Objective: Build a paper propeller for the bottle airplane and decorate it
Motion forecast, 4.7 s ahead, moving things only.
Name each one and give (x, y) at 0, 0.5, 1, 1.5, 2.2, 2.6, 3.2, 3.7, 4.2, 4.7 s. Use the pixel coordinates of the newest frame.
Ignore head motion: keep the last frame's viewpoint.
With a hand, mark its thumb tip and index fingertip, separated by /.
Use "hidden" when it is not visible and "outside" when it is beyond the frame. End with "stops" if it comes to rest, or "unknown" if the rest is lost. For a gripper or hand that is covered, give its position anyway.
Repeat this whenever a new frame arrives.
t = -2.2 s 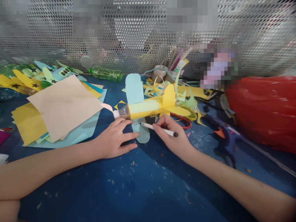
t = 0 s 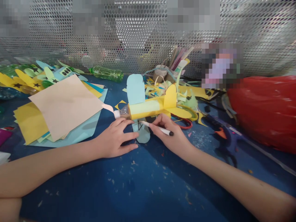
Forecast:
white marker pen with black end: (157, 128) (165, 132) (161, 131) (155, 131) (160, 125) stops
right hand: (149, 124)/(156, 128) (158, 127)/(166, 130) (154, 126)/(161, 130) (147, 127)/(153, 130) (155, 120)/(161, 125) (155, 120)/(162, 125) stops

